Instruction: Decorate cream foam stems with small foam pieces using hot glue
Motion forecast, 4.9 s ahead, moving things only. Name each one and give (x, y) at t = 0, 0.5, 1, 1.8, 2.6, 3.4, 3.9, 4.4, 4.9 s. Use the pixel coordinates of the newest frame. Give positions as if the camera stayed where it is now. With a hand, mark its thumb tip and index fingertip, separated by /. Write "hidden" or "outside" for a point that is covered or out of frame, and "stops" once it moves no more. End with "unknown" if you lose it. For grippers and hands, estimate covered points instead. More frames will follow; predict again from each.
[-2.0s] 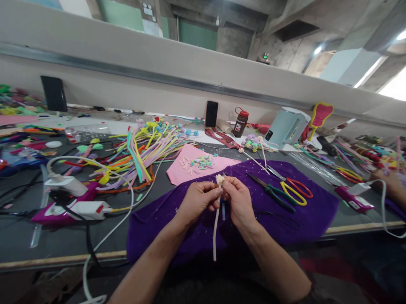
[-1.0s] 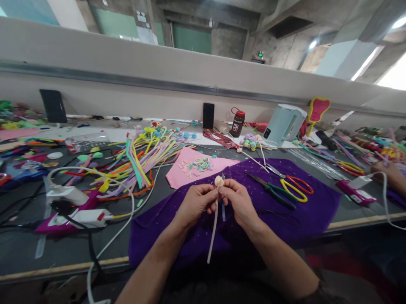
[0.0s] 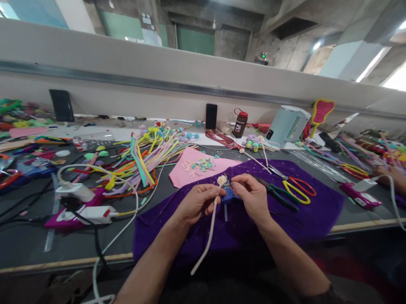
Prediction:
cream stem with flower head: (213, 224) (206, 230) (205, 233) (213, 225) (211, 220) stops
left hand: (221, 189)/(225, 195) (229, 201)/(231, 210) (230, 204)/(232, 212) (227, 195)/(231, 202) (229, 197)/(230, 204) (227, 193)/(229, 190) (227, 194)/(230, 191) (226, 193)/(230, 192) (231, 195)/(227, 194)
right hand: (235, 185)/(233, 182) (242, 201)/(234, 196) (237, 201)/(232, 202) (247, 187)/(242, 185) (233, 198)/(228, 179) (232, 197)/(228, 180) (232, 200)/(227, 182) (231, 202)/(226, 184) (231, 199)/(230, 193)

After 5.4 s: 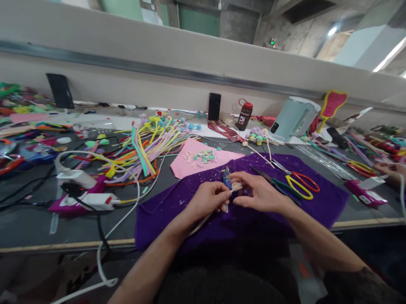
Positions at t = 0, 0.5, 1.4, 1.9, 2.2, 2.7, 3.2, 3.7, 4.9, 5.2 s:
cream stem with flower head: (213, 210) (209, 215) (202, 205) (206, 201) (217, 195) (216, 197) (218, 195) (214, 193) stops
blue hot glue gun: (228, 185) (228, 185) (228, 185) (228, 185) (228, 185) (228, 185) (228, 185) (228, 185) (270, 176) (261, 186)
small cream foam piece: hidden hidden hidden (237, 170) (233, 176) (232, 177) (235, 178) hidden hidden hidden
left hand: (233, 194)/(232, 198) (229, 199)/(228, 199) (219, 184)/(220, 187) (223, 176)/(220, 181) (232, 172)/(230, 176) (233, 177)/(230, 178) (235, 176)/(232, 179) (229, 173)/(227, 175) (225, 171)/(223, 174) (227, 173)/(226, 177)
right hand: (238, 199)/(230, 177) (221, 157)/(218, 160) (195, 155)/(195, 158) (239, 168)/(237, 165) (238, 175)/(237, 175) (233, 179)/(233, 183) (238, 180)/(236, 182) (245, 173)/(239, 172) (270, 190)/(258, 188) (260, 201)/(252, 201)

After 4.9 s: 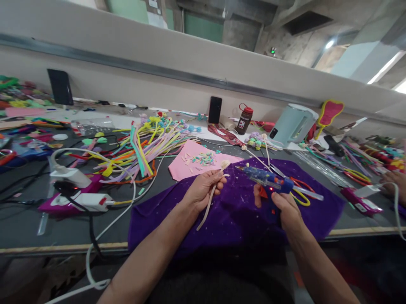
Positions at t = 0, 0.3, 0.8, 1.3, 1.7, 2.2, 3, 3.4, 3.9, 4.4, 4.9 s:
cream stem with flower head: (211, 196) (212, 198) (212, 200) (212, 199) (212, 200) (210, 201) (212, 201) (214, 203) (216, 207) (217, 210) (217, 210)
blue hot glue gun: (270, 182) (261, 191) (260, 190) (258, 192) (256, 193) (256, 194) (235, 191) stops
small cream foam piece: hidden hidden (229, 179) (228, 179) (229, 179) (228, 179) (231, 183) (232, 185) (246, 183) hidden hidden
left hand: (224, 175)/(223, 178) (226, 176)/(225, 180) (228, 178)/(225, 180) (227, 177)/(224, 179) (228, 178)/(224, 179) (227, 177)/(224, 178) (229, 180)/(226, 182) (232, 183)/(229, 184) (236, 192)/(233, 194) (237, 196)/(235, 197) (237, 196)/(235, 198)
right hand: (269, 195)/(257, 192) (259, 206)/(251, 206) (257, 204)/(255, 210) (254, 204)/(252, 203) (252, 206)/(252, 204) (252, 206)/(252, 205) (244, 196)/(241, 185) (236, 188)/(234, 189) (252, 184)/(249, 186) (249, 187)/(247, 190) (249, 187)/(247, 191)

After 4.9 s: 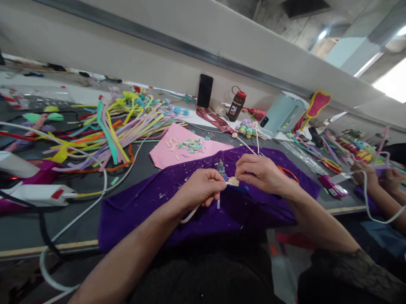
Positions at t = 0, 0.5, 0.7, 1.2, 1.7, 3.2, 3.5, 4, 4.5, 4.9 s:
cream stem with flower head: (205, 201) (205, 201) (205, 200) (206, 193) (207, 194) (207, 195) (205, 196) (204, 195) (205, 193) (200, 193)
left hand: (227, 186)/(225, 188) (227, 186)/(226, 187) (227, 185)/(225, 187) (227, 179)/(225, 182) (230, 181)/(226, 179) (227, 183)/(230, 182) (226, 183)/(228, 185) (226, 180)/(229, 180) (228, 176)/(230, 177) (233, 169)/(236, 169)
right hand: (240, 177)/(237, 180) (238, 177)/(237, 182) (237, 178)/(236, 182) (240, 181)/(233, 161) (233, 190)/(228, 164) (238, 179)/(229, 170) (235, 181)/(228, 180) (242, 163)/(233, 159) (234, 174)/(230, 171) (249, 170)/(240, 151)

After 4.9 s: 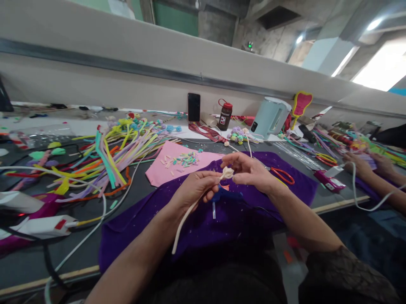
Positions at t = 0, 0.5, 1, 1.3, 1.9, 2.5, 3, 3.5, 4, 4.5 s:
cream stem with flower head: (192, 206) (197, 209) (197, 208) (197, 209) (198, 209) (199, 209) (201, 211) (202, 210) (210, 205) (210, 209)
left hand: (220, 180)/(225, 179) (222, 186)/(221, 189) (222, 186)/(224, 187) (223, 186)/(223, 188) (223, 183)/(221, 185) (222, 182)/(218, 185) (225, 183)/(223, 185) (226, 189)/(224, 192) (227, 186)/(223, 189) (220, 180)/(218, 180)
right hand: (233, 179)/(225, 162) (228, 187)/(222, 182) (228, 189)/(221, 179) (228, 186)/(223, 183) (228, 186)/(222, 182) (225, 184)/(220, 180) (225, 180)/(221, 180) (227, 178)/(222, 174) (234, 182)/(234, 186) (227, 199)/(223, 186)

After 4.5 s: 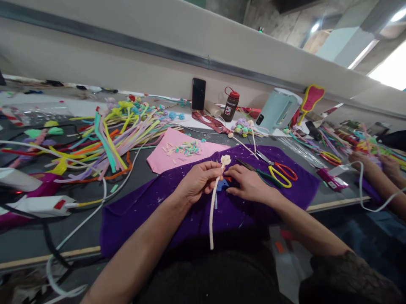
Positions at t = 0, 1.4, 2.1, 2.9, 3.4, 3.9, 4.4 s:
cream stem with flower head: (213, 198) (222, 204) (222, 204) (221, 203) (211, 194) (215, 205) (205, 203)
blue hot glue gun: (221, 183) (261, 179) (258, 180) (257, 182) (234, 174) (214, 167) (214, 167)
left hand: (224, 170)/(222, 170) (228, 174)/(224, 179) (227, 174)/(223, 178) (227, 173)/(224, 179) (219, 162)/(216, 169) (225, 171)/(223, 178) (215, 162)/(212, 173)
right hand: (229, 190)/(226, 176) (262, 193)/(254, 193) (259, 194)/(252, 193) (258, 196)/(253, 194) (239, 186)/(238, 171) (222, 173)/(223, 168) (186, 163)/(184, 164)

